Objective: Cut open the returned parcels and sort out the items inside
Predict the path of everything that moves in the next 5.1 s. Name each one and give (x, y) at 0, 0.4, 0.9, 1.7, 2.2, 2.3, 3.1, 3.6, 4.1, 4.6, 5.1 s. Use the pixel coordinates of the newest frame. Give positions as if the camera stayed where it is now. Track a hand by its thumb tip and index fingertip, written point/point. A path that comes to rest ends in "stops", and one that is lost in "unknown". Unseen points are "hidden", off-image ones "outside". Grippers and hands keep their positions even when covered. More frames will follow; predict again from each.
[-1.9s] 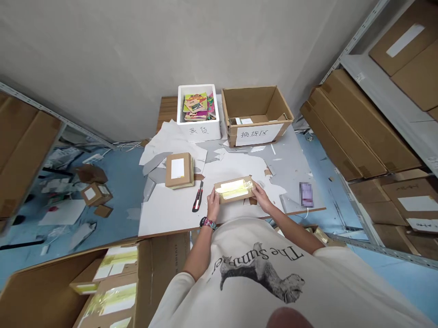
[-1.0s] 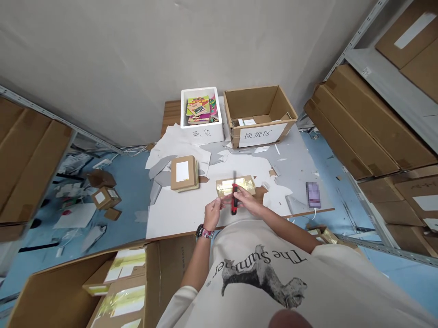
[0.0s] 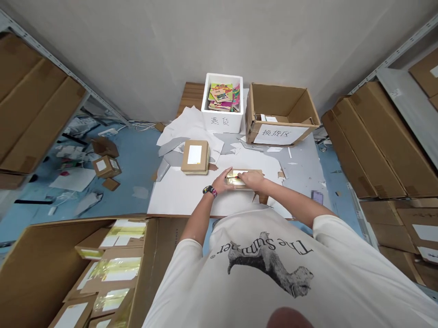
red and black utility knife: (240, 177) (241, 177) (276, 179) (296, 186) (269, 182) (269, 179) (280, 183) (282, 184) (285, 175) (219, 186) (226, 190)
left hand: (236, 188)/(232, 167) (235, 187)/(232, 167) (234, 187)/(231, 167) (240, 181)/(239, 167) (249, 174)/(248, 169) (249, 174)/(248, 170) (251, 189)/(253, 178) (251, 190)/(252, 181) (260, 180)/(254, 172) (219, 185)/(216, 184) (226, 193)/(224, 188)
right hand: (243, 180)/(240, 178) (248, 183)/(246, 180) (274, 184)/(271, 181) (296, 190)/(294, 186) (269, 188)/(266, 179) (269, 184)/(266, 176) (277, 180)/(275, 187) (270, 183)/(276, 188) (279, 178)/(272, 176) (246, 186)/(240, 180) (249, 189)/(244, 181)

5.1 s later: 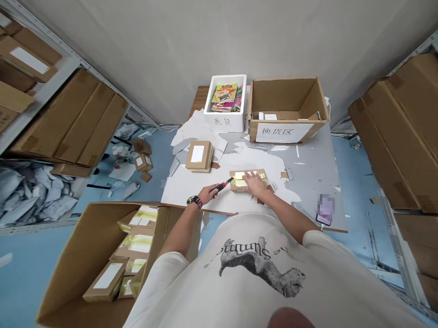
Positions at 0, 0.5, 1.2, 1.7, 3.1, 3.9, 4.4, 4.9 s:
small cardboard parcel with yellow tape: (248, 180) (247, 180) (249, 180) (248, 183) (248, 174) (247, 174) (252, 173) (251, 173)
red and black utility knife: (220, 188) (201, 191) (226, 190) (201, 185) (212, 179) (264, 167) (272, 167) (250, 169)
left hand: (220, 191)/(221, 186) (202, 188)/(204, 187) (222, 196)/(226, 187) (206, 190)/(208, 181) (218, 185)/(213, 179) (237, 182)/(226, 172) (242, 179)/(236, 164) (243, 179)/(235, 164)
right hand: (245, 188)/(242, 180) (245, 179)/(242, 171) (244, 175)/(241, 171) (244, 177)/(240, 174) (271, 175)/(266, 178) (265, 169)/(266, 163) (268, 170)/(268, 162) (253, 171)/(244, 169)

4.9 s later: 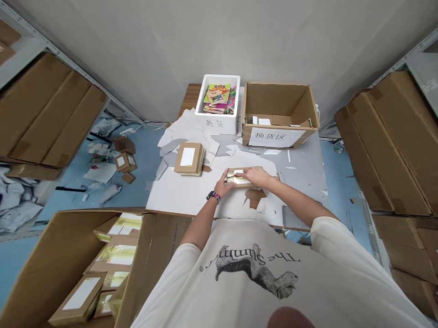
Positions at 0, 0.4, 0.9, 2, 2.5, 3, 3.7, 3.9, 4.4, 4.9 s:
red and black utility knife: (243, 174) (274, 175) (283, 186) (287, 193) (276, 187) (272, 187) (282, 184) (282, 191) (281, 190) (291, 191)
left hand: (236, 184)/(227, 168) (236, 184)/(229, 168) (237, 184)/(234, 168) (255, 179)/(258, 170) (255, 176)/(258, 170) (254, 174)/(257, 170) (255, 190)/(258, 181) (256, 192)/(258, 183) (255, 193)/(258, 185) (260, 186)/(261, 175)
right hand: (246, 176)/(236, 174) (279, 177)/(267, 175) (292, 188)/(277, 183) (293, 202)/(286, 189) (282, 197)/(274, 185) (279, 196)/(272, 183) (286, 186)/(281, 182) (285, 193)/(280, 192) (278, 190)/(275, 191) (293, 190)/(286, 188)

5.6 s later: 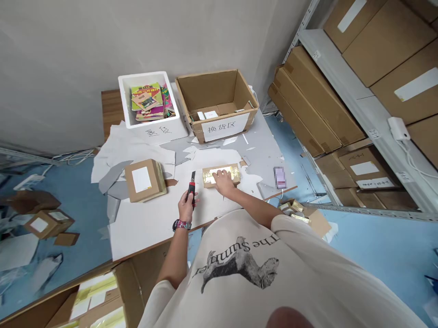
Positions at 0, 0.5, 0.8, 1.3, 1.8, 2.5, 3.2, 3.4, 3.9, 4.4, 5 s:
small cardboard parcel with yellow tape: (221, 176) (222, 178) (222, 178) (221, 178) (222, 177) (222, 177) (222, 178) (221, 180) (222, 179) (219, 187) (215, 185)
red and black utility knife: (192, 190) (194, 193) (193, 193) (178, 201) (196, 199) (197, 194) (184, 185) (185, 193) (181, 201) stops
left hand: (193, 192)/(191, 190) (197, 195)/(197, 189) (195, 195)/(197, 190) (175, 198)/(182, 200) (198, 202)/(200, 193) (197, 199)/(199, 190) (183, 192)/(183, 184) (188, 199)/(185, 192) (209, 183)/(206, 180) (207, 193)/(202, 187) (205, 195)/(200, 190)
right hand: (216, 184)/(212, 176) (217, 186)/(214, 180) (216, 184)/(214, 181) (217, 179)/(213, 175) (215, 177)/(210, 170) (215, 176)/(211, 170) (215, 178)/(210, 172) (215, 184)/(211, 174) (234, 171)/(235, 172) (232, 185)/(232, 178) (222, 169)/(220, 165)

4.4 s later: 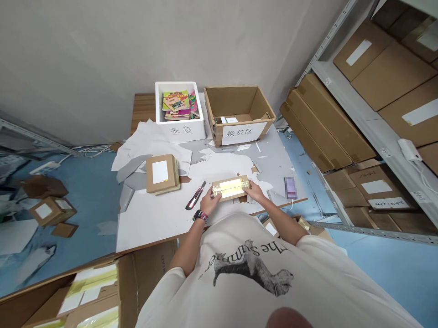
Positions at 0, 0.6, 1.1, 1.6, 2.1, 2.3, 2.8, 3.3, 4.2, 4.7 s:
American flag patterned packet: hidden hidden hidden hidden hidden hidden hidden hidden (221, 185) (197, 178)
left hand: (220, 193)/(214, 186) (217, 194)/(213, 189) (221, 199)/(224, 192) (222, 203)/(223, 196) (214, 205)/(214, 198) (216, 200)/(215, 197) (224, 205)/(217, 178) (226, 200)/(216, 178) (220, 188)/(221, 184) (182, 183)/(184, 181)
right hand: (244, 188)/(244, 181) (237, 171)/(234, 167) (238, 189)/(232, 181) (242, 197)/(235, 195) (238, 204)/(236, 201) (234, 196)/(233, 197) (248, 190)/(242, 186) (230, 189)/(227, 182) (237, 181)/(230, 181) (236, 184)/(232, 184)

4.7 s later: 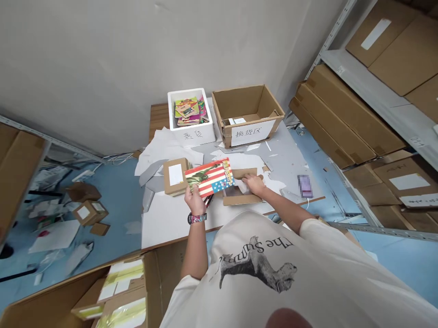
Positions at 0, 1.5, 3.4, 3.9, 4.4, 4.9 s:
small cardboard parcel with yellow tape: (241, 187) (244, 200) (239, 191) (300, 212) (413, 308) hidden
American flag patterned packet: (209, 179) (229, 170) (188, 105) stops
white foam wrapping sleeve: (241, 185) hidden (240, 189) (321, 217) outside hidden
left hand: (195, 183)/(197, 181) (201, 189)/(208, 183) (225, 191)/(221, 192) (284, 202)/(279, 201) (407, 288)/(399, 275) (354, 272)/(356, 262)
right hand: (247, 183)/(243, 183) (259, 155)/(262, 154) (261, 188)/(267, 193) (333, 225)/(335, 233) outside outside/(434, 320)

